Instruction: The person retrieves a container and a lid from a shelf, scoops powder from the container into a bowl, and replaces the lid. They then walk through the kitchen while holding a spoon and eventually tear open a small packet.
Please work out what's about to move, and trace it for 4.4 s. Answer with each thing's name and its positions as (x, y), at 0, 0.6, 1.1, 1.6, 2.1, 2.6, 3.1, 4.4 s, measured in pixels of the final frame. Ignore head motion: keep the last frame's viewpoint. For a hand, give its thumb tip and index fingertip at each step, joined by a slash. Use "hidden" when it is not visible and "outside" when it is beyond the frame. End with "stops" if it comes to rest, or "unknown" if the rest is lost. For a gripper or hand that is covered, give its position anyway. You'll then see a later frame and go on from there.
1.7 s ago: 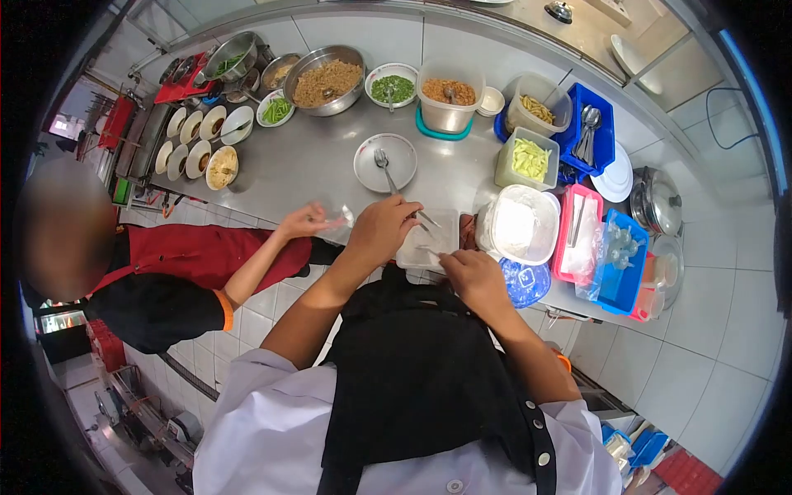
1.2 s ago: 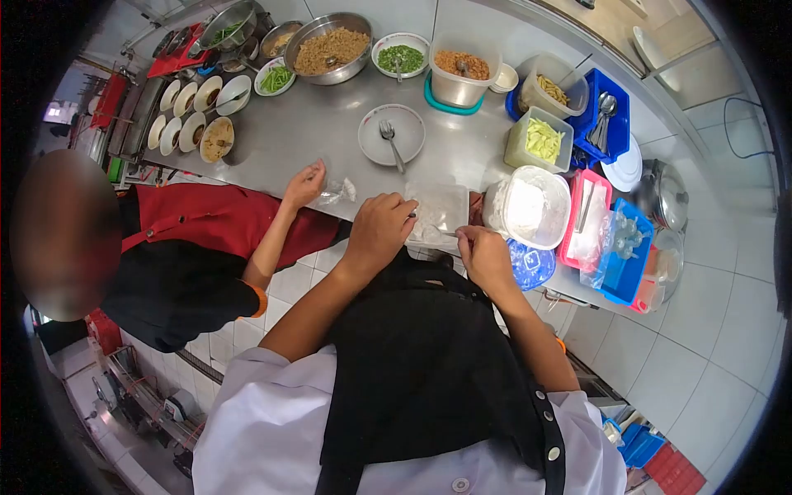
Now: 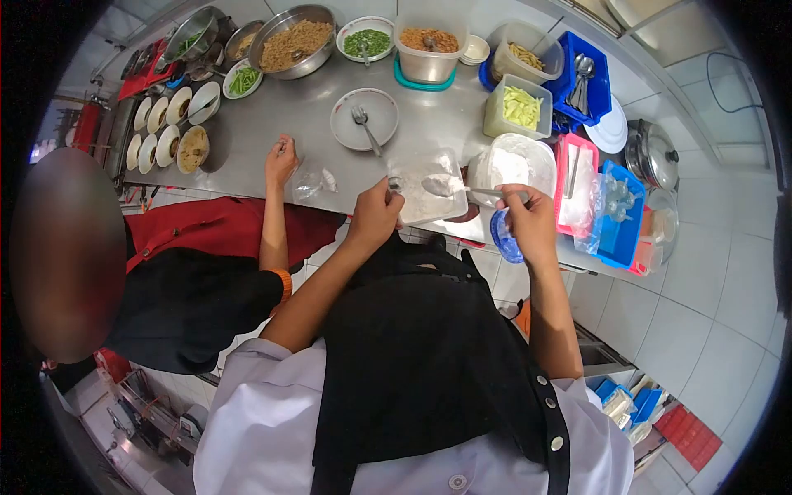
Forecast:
metal spoon: (470, 189) (536, 178) (498, 183) (458, 190) (452, 194) (456, 195) (442, 190) (442, 189)
clear square plastic container: (428, 187) (441, 176) (444, 178) (447, 179) (449, 175) (443, 172) (420, 162) (428, 176)
small metal tongs: (397, 184) (410, 175) (416, 180) (417, 182) (428, 180) (435, 188) (426, 175) (393, 164)
left hand: (400, 195)/(396, 198) (414, 185)/(413, 179) (419, 196)/(412, 169) (420, 200)/(406, 164) (424, 192)/(410, 163) (418, 185)/(407, 163) (428, 216)/(410, 170) (401, 161)/(395, 152)
right hand: (507, 190)/(497, 191) (552, 197)/(551, 188) (473, 201)/(470, 186) (472, 204)/(471, 195) (468, 189)/(462, 199) (469, 191)/(464, 199) (458, 185)/(455, 199) (456, 197)/(455, 194)

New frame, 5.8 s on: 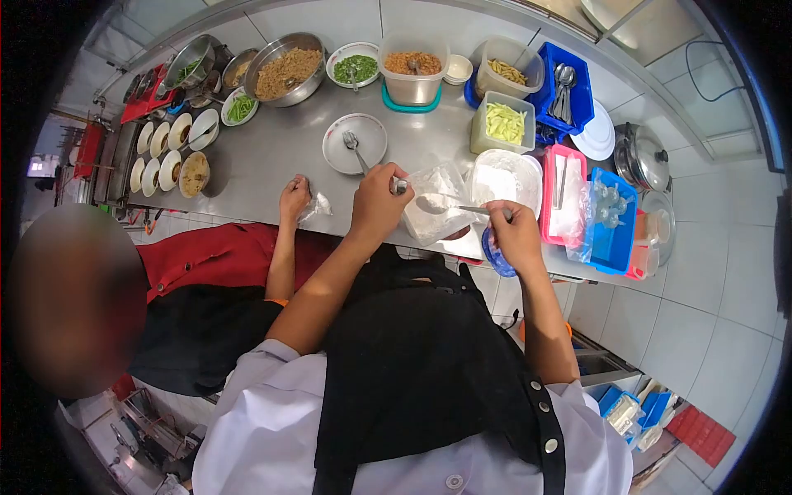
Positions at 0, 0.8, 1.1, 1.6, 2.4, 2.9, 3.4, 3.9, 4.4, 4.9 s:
metal spoon: (464, 207) (522, 194) (450, 200) (444, 210) (450, 222) (486, 203) (524, 195) (521, 191) (517, 190) (512, 191)
clear square plastic container: (437, 200) (438, 205) (435, 208) (432, 207) (435, 208) (431, 207) (418, 200) (406, 202) (376, 201) (371, 197)
small metal tongs: (402, 187) (400, 192) (402, 198) (402, 202) (403, 203) (392, 200) (379, 191) (367, 197) (346, 192) (418, 219)
left hand: (409, 188)/(401, 180) (409, 192)/(400, 186) (411, 197)/(403, 189) (408, 203)/(398, 193) (411, 201)/(400, 193) (402, 197)/(392, 191) (386, 190)/(380, 182) (370, 193)/(366, 188) (354, 189)/(341, 177) (324, 235)/(305, 221)
right hand: (493, 208)/(484, 210) (534, 226)/(534, 211) (466, 224)/(459, 210) (460, 227)/(456, 218) (467, 219)/(461, 224) (512, 203)/(502, 205) (540, 206)/(538, 201) stops

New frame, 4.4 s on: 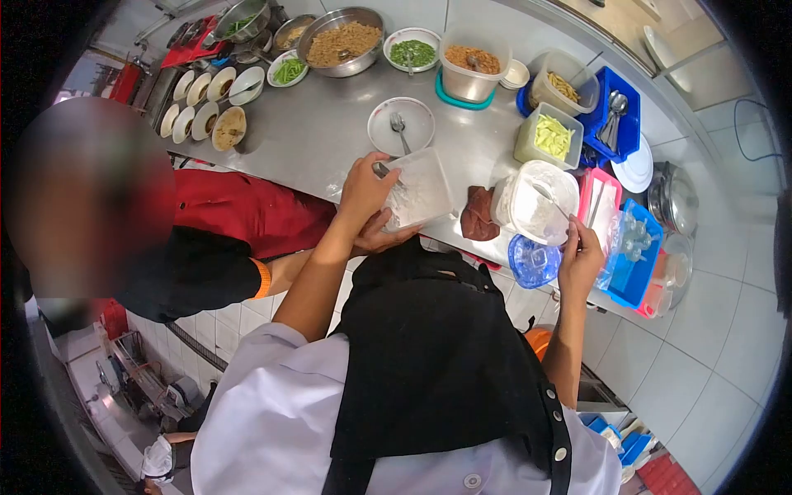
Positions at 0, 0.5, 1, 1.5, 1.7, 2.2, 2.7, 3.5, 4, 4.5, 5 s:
metal spoon: (557, 205) (551, 205) (546, 212) (551, 210) (560, 207) (550, 210) (489, 186) (457, 210) (467, 220) (497, 209) (574, 212)
clear square plastic container: (417, 188) (414, 183) (414, 183) (414, 183) (414, 183) (444, 180) (442, 188) (443, 197) (458, 201) (473, 194) (468, 195)
small metal tongs: (385, 173) (459, 214) (459, 214) (459, 214) (459, 214) hidden hidden (421, 178) (433, 180) (434, 174) (427, 178)
left hand: (395, 172)/(384, 157) (366, 212)/(349, 194) (435, 288)/(436, 281) (448, 289)/(447, 281) (466, 254)/(469, 239) (471, 222)/(470, 202) (435, 196)/(434, 185) (427, 175)/(430, 168) (439, 177)/(444, 169) (443, 169)/(445, 160) (436, 175)/(437, 167)
right hand: (574, 225)/(571, 217) (572, 227)/(569, 218) (568, 226)/(563, 218) (571, 227)/(566, 219) (579, 223)/(575, 214) (572, 233)/(568, 223) (504, 200)/(503, 188) (471, 212)/(472, 211) (482, 220)/(479, 222) (522, 213)/(511, 212) (597, 225)/(585, 221)

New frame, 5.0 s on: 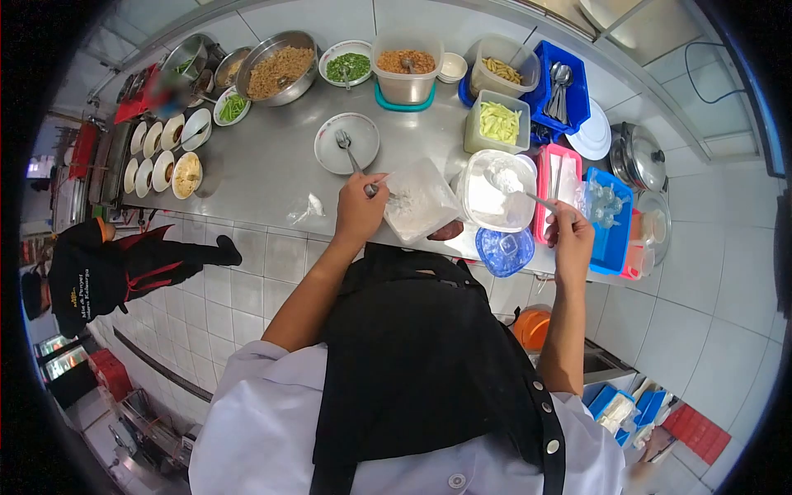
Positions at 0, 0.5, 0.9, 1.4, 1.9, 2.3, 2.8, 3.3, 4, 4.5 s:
metal spoon: (530, 194) (515, 194) (527, 183) (447, 201) (533, 186) (501, 185) (536, 223) (523, 245) (536, 277) (577, 297)
clear square plastic container: (420, 199) (396, 210) (378, 222) (375, 220) (379, 214) (374, 204) stops
small metal tongs: (376, 191) (358, 210) (346, 217) (342, 222) (350, 210) (351, 192) stops
blue plastic lid: (505, 249) (505, 249) (505, 249) (505, 249) (505, 249) (505, 249) (505, 249) (505, 249) (505, 248) (560, 256)
left hand: (384, 186)/(385, 178) (361, 203)/(359, 197) (350, 215)/(348, 206) (349, 216)/(343, 210) (361, 220)/(339, 208) (338, 201)/(335, 200) (331, 232)/(333, 235) (313, 215)/(303, 209) (306, 135)/(302, 131) (469, 191)/(461, 174)
right hand: (555, 203)/(543, 201) (541, 220)/(535, 204) (547, 195)/(540, 183) (482, 210)/(471, 199) (555, 193)/(551, 189) (515, 189)/(515, 187) (568, 241)/(560, 239) (532, 253)/(532, 244) (514, 273)/(507, 279) (558, 289)/(562, 286)

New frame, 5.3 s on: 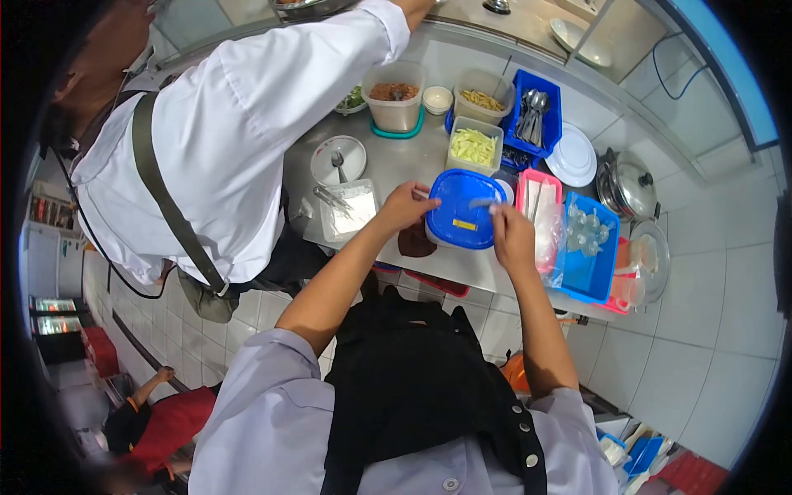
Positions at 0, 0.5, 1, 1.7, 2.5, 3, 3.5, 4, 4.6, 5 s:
metal spoon: (491, 204) (492, 151) (490, 159) hidden hidden hidden hidden (517, 209) (541, 233) (498, 234)
clear square plastic container: (349, 209) (349, 209) (349, 209) (349, 209) (349, 209) (349, 209) (349, 209) (355, 224) (378, 220) (375, 216)
blue plastic lid: (465, 209) (464, 210) (465, 212) (474, 217) (469, 199) (469, 201) (464, 209) (472, 214) (485, 227) (485, 229)
left hand: (439, 196)/(430, 194) (443, 171)/(442, 172) (439, 172)/(431, 180) (461, 179)/(457, 176) (493, 231)/(468, 177) (496, 243)/(477, 175) (418, 256)/(407, 232) (337, 223)/(338, 228) (349, 222)/(352, 225) (352, 221)/(349, 212)
right hand: (492, 213)/(493, 214) (488, 169)/(496, 174) (479, 170)/(487, 181) (484, 173)/(489, 184) (481, 168)/(487, 170) (487, 166)/(488, 172) (496, 188)/(504, 199) (495, 224)/(495, 227) (518, 245)/(519, 250) (497, 263)/(502, 256)

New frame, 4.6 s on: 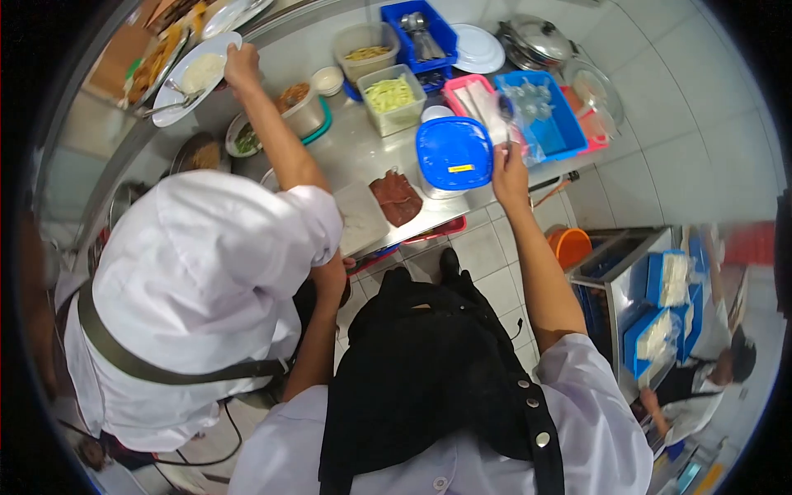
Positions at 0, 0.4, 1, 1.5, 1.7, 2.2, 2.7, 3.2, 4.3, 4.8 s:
metal spoon: (507, 125) (478, 149) (495, 174) (523, 313) (547, 371) (566, 462) (576, 482) (596, 491) (662, 426) (681, 386)
left hand: (335, 240)/(340, 241) (338, 237)/(328, 232) (381, 248)/(371, 231) (440, 277)/(435, 279) (507, 337)/(501, 334) (545, 436)/(543, 432) (524, 381)/(521, 377) (574, 426)/(572, 424) (610, 423)/(608, 419) (635, 406)/(633, 402)
right hand: (496, 148)/(499, 151) (496, 174)/(494, 165) (502, 202)/(495, 202) (527, 330)/(518, 328) (542, 387)/(538, 380) (556, 469)/(552, 465) (572, 483)/(570, 480) (595, 490)/(594, 486) (660, 430)/(657, 429) (679, 391)/(677, 392)

